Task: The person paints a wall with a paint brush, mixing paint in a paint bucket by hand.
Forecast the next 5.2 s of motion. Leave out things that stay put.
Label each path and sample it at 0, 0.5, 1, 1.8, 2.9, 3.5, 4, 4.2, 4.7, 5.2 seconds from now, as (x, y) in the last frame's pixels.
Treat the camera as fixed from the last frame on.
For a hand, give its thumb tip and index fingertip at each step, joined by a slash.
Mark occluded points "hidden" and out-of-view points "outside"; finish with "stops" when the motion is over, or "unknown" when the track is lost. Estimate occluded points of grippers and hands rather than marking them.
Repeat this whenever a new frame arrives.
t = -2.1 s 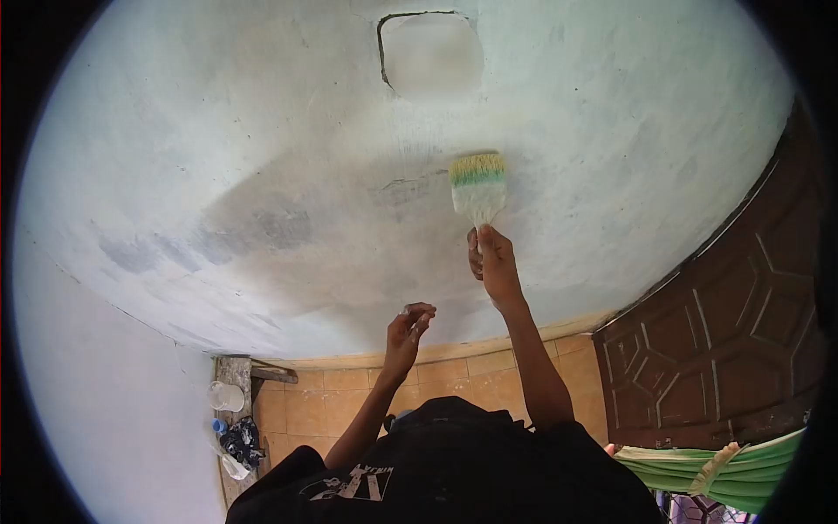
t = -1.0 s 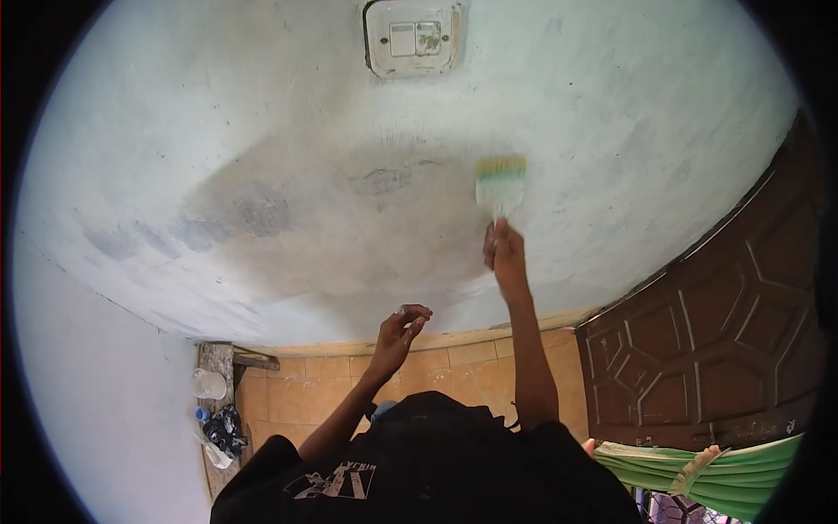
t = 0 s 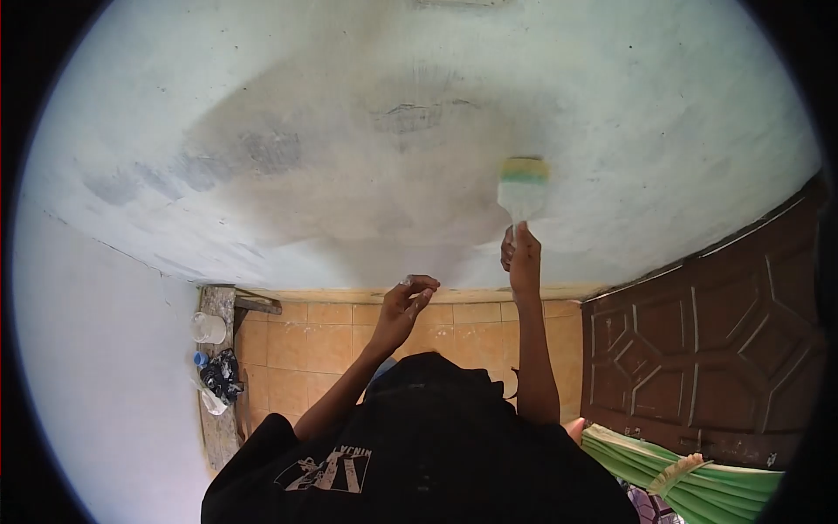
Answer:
wide paint brush with yellow-green bristles: (521, 198) (508, 231) (546, 159) (584, 83) (529, 190) (516, 221) (491, 247) (484, 274) (543, 192) (534, 184)
left hand: (431, 290)/(436, 288) (426, 299)/(430, 294) (422, 294)/(426, 290) (421, 290)/(426, 285) (423, 286)/(425, 280) (402, 279)/(405, 274) (427, 272)/(430, 268) (424, 275)/(427, 270) (409, 278)/(413, 274) (402, 277)/(406, 272)
right hand: (526, 225)/(509, 245) (510, 255)/(514, 254) (548, 190)/(523, 197) (562, 122)/(546, 128) (523, 221)/(507, 240) (503, 247)/(498, 265) (490, 265)/(484, 285) (485, 292)/(477, 303) (546, 234)/(532, 253) (525, 212)/(511, 231)

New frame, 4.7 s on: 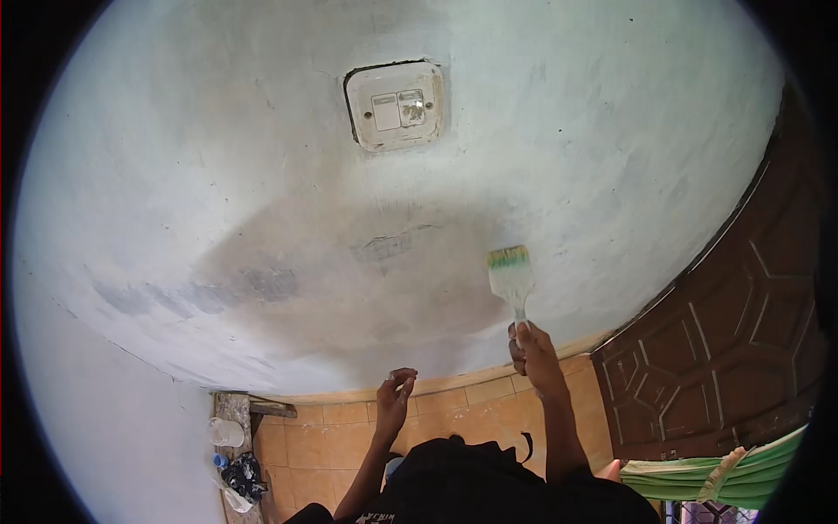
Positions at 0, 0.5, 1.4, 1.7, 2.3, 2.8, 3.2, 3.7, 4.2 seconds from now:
wide paint brush with yellow-green bristles: (512, 284) (505, 274) (356, 374) (333, 406) (300, 437) (289, 469) (248, 475) (190, 450) (193, 443)
left hand: (411, 379)/(414, 374) (405, 378)/(408, 374) (315, 393)/(321, 388) (300, 407)/(305, 402) (286, 439)/(291, 434) (270, 486)/(276, 481) (240, 491)/(243, 485) (191, 466)/(194, 461) (210, 458)/(213, 455)
right hand: (521, 321)/(512, 340) (502, 303)/(493, 321) (350, 401)/(346, 410) (329, 428)/(328, 431) (300, 459)/(303, 465) (294, 492)/(298, 500) (252, 494)/(259, 503) (193, 464)/(199, 474) (192, 451)/(199, 459)

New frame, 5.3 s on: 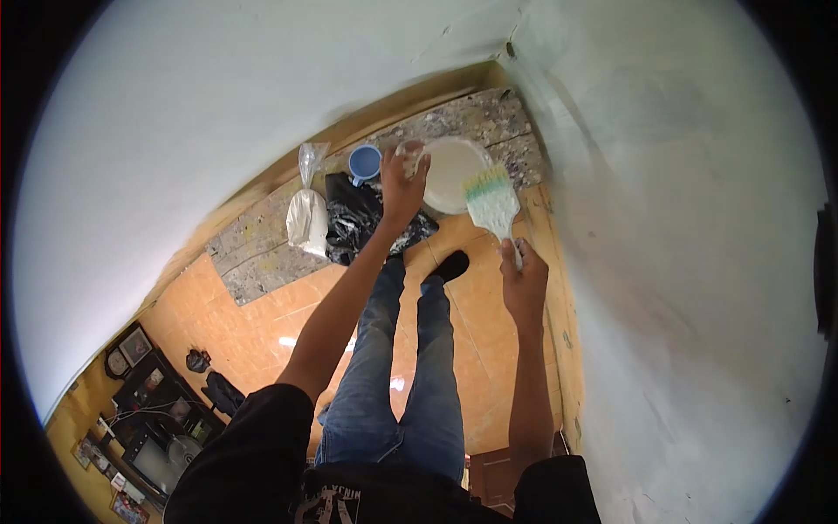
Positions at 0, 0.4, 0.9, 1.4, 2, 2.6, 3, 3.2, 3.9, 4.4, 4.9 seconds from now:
wide paint brush with yellow-green bristles: (494, 210) (494, 195) (463, 177) (459, 169) (454, 170) (456, 169) (455, 168) stops
left hand: (425, 161)/(418, 151) (422, 190)/(418, 178) (416, 178)/(409, 155) stops
right hand: (506, 240)/(505, 256) (502, 229)/(499, 245) (474, 198)/(491, 199) (461, 180)/(474, 165) (463, 177)/(472, 160) (463, 179)/(474, 160) (460, 179)/(474, 162) (462, 178)/(474, 162) (456, 177)/(467, 158) (455, 180)/(464, 161) (459, 179)/(463, 163)

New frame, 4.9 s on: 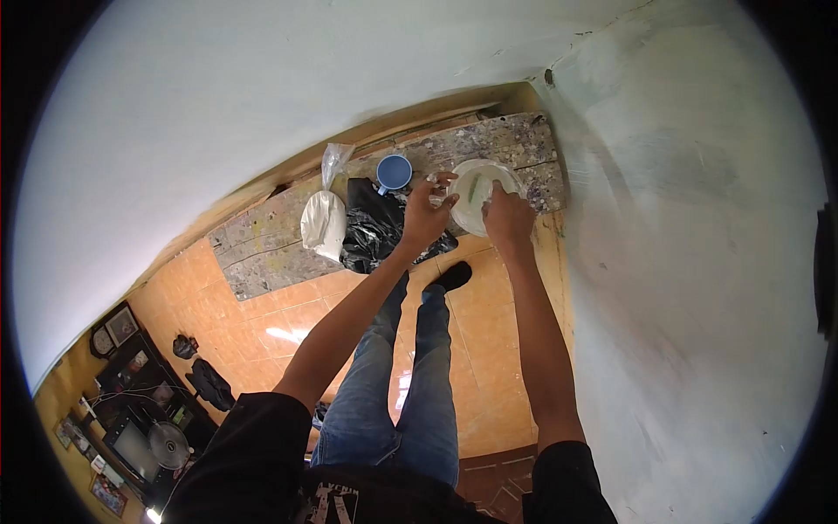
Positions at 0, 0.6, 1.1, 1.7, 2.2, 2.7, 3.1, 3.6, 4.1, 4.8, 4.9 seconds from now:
wide paint brush with yellow-green bristles: (482, 193) (490, 215) (581, 278) (647, 517) hidden outside hidden hidden hidden hidden hidden
left hand: (457, 198)/(454, 178) (457, 197)/(453, 178) (423, 222)/(423, 206) (584, 357)/(596, 341) unknown
right hand: (491, 204)/(496, 188) (507, 239)/(514, 245) (557, 321)/(551, 327) outside unknown

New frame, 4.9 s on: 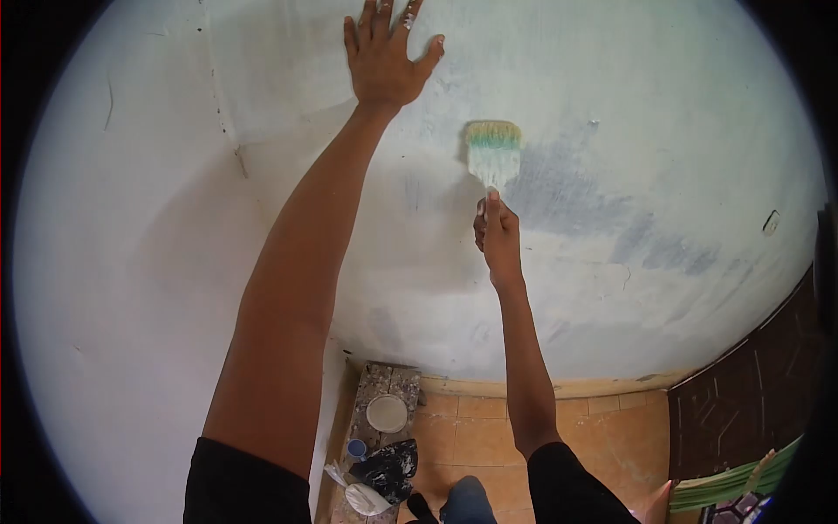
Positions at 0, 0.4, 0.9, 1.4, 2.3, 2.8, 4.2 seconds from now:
wide paint brush with yellow-green bristles: (494, 162) (486, 204) (483, 230) (480, 242) (485, 207) (502, 204) (481, 200)
right hand: (494, 198)/(485, 232) (484, 234)/(475, 261) (482, 260)/(474, 286) (479, 269)/(472, 292) (475, 240)/(470, 255) (499, 232)/(491, 256) (486, 233)/(477, 262)

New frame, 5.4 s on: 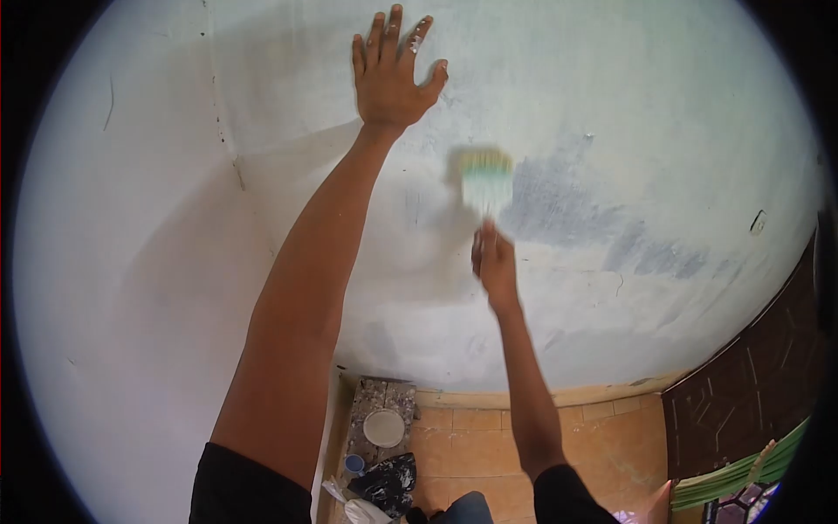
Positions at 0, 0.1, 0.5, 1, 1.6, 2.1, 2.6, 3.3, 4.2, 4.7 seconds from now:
wide paint brush with yellow-green bristles: (487, 190) (484, 147) (470, 251) (459, 263) (483, 261) (495, 260) (502, 233) (475, 264) (463, 177) (470, 189)
right hand: (487, 223)/(481, 254) (493, 183)/(486, 218) (472, 282)/(463, 306) (466, 278)/(460, 305) (485, 286)/(479, 311) (498, 281)/(490, 306) (500, 259)/(496, 284) (476, 281)/(469, 306) (468, 208)/(454, 229) (468, 224)/(456, 251)

